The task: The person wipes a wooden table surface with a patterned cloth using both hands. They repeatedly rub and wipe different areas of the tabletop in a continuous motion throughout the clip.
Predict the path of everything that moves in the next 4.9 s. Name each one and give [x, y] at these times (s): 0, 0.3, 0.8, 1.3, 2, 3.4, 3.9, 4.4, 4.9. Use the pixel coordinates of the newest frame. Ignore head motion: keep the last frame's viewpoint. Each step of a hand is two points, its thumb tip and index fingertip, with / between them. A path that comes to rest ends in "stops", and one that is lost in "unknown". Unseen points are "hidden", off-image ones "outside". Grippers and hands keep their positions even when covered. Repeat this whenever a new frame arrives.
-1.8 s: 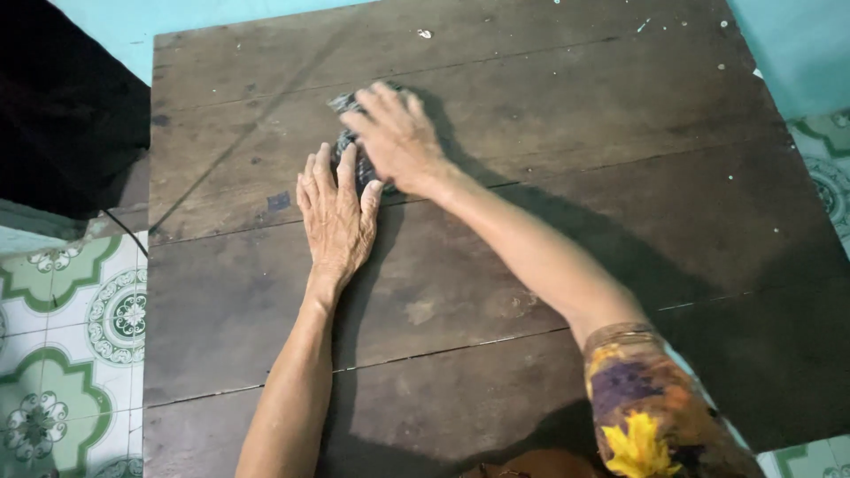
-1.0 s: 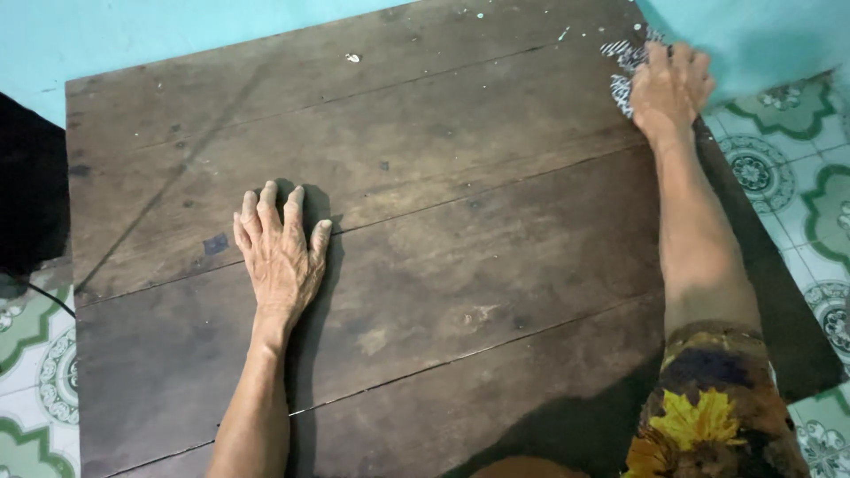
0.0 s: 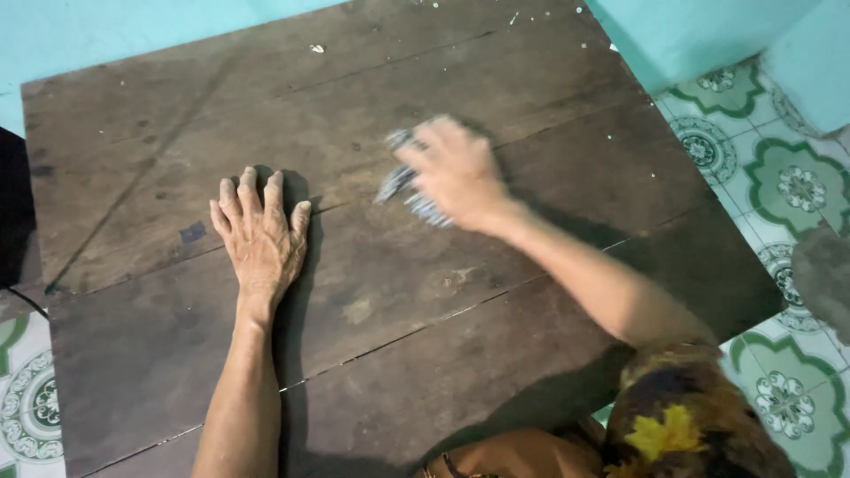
black and white patterned cloth: [417, 177] [609, 123] [467, 253] [465, 193] [688, 268] [462, 207] [564, 247] [419, 370] [607, 232]
right hand: [408, 174]/[394, 140] [608, 124]/[614, 99] [463, 250]/[446, 220] [473, 189]/[467, 164] [686, 272]/[700, 237] [461, 185]/[457, 185] [559, 243]/[556, 208] [417, 374]/[386, 349] [617, 206]/[591, 180]

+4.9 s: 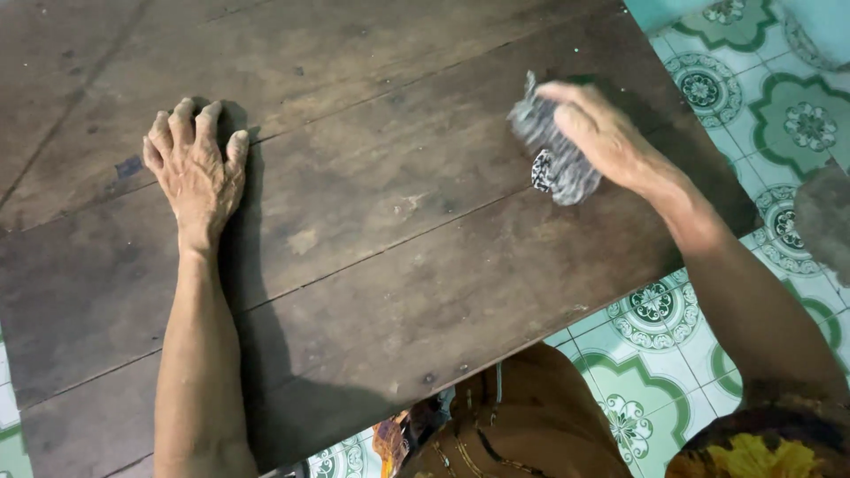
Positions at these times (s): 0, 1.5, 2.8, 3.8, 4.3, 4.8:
black and white patterned cloth: [555, 146] [394, 300] [222, 127] [326, 97] [164, 85] [205, 85]
left hand: [243, 135]/[216, 104] [248, 132]/[217, 106] [238, 125]/[210, 98] [372, 138]/[351, 89] [209, 92]/[183, 71] [257, 96]/[229, 76]
right hand: [560, 114]/[541, 92] [397, 317]/[387, 309] [253, 46]/[241, 48] outside [335, 20]/[320, 8] [316, 46]/[303, 38]

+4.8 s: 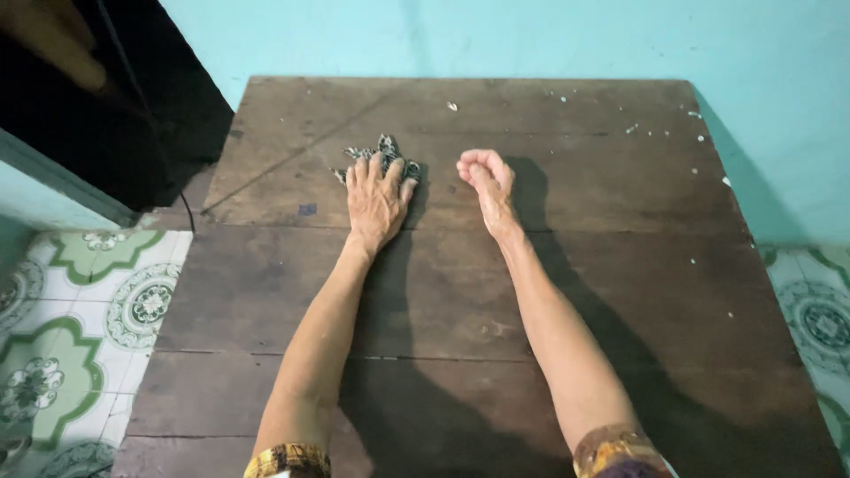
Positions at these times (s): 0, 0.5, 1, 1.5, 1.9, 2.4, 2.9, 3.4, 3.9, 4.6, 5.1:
black and white patterned cloth: [381, 162] [270, 137] [338, 127] [469, 186] [358, 182] [235, 158] [371, 137] [495, 150] [263, 140] [436, 253] [327, 251]
left hand: [412, 183]/[400, 162] [299, 145]/[283, 129] [366, 147]/[355, 124] [486, 225]/[487, 199] [374, 214]/[370, 187] [267, 167]/[253, 152] [400, 155]/[390, 140] [511, 180]/[510, 157] [295, 156]/[281, 138] [461, 291]/[454, 260] [356, 280]/[345, 254]
right hand: [472, 165]/[465, 156] [470, 163]/[465, 156] [474, 159]/[468, 151] [507, 158]/[507, 153] [504, 158]/[501, 152] [503, 157]/[501, 152] [508, 158]/[505, 153] [536, 156]/[539, 145] [531, 156]/[532, 145] [517, 156]/[515, 152] [519, 161]/[516, 157]

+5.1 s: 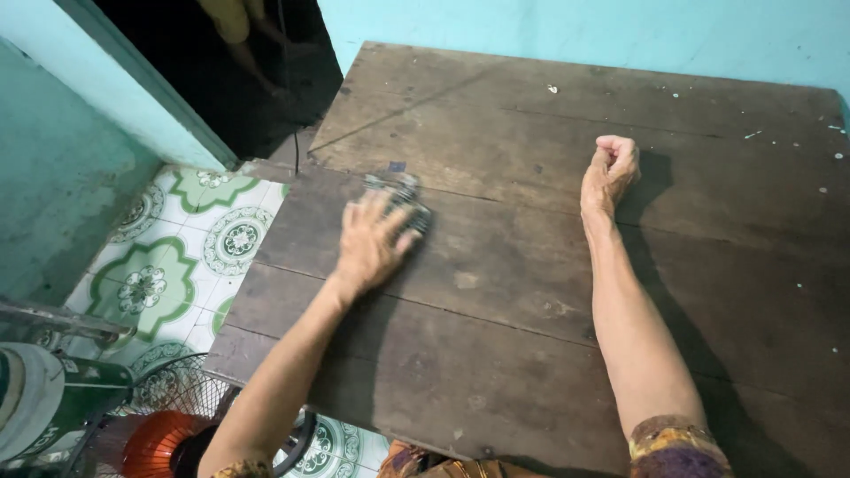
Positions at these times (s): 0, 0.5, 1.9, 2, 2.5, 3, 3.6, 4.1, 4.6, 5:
black and white patterned cloth: [397, 202] [437, 185] [478, 146] [481, 157] [534, 286] [493, 326] [436, 167] [438, 195] [544, 296] [516, 252]
left hand: [418, 234]/[413, 208] [465, 215]/[456, 188] [497, 172]/[492, 148] [499, 187]/[494, 163] [550, 335]/[553, 298] [502, 381]/[513, 343] [460, 192]/[456, 168] [462, 227]/[458, 197] [560, 345]/[566, 311] [525, 272]/[508, 214]
right hand: [603, 147]/[600, 143] [593, 136]/[588, 129] [628, 152]/[622, 149] [624, 156]/[621, 151] [623, 159]/[620, 152] [627, 159]/[625, 150] [627, 156]/[625, 149] [609, 163]/[619, 150] [603, 172]/[616, 153] [521, 217]/[512, 204]

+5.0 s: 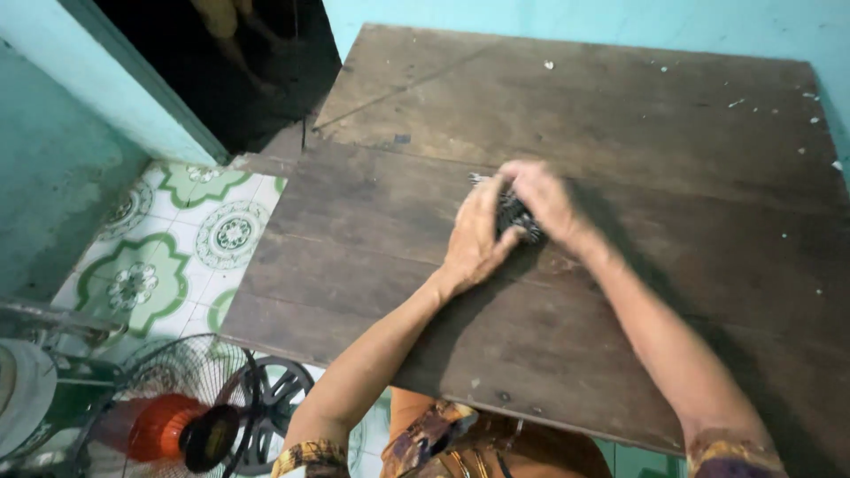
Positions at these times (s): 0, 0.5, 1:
black and white patterned cloth: [511, 212] [477, 198] [479, 183]
left hand: [522, 228]/[503, 175] [474, 187]/[480, 181] [471, 174]/[475, 165]
right hand: [515, 181]/[505, 171] [470, 224]/[478, 189] [461, 228]/[470, 202]

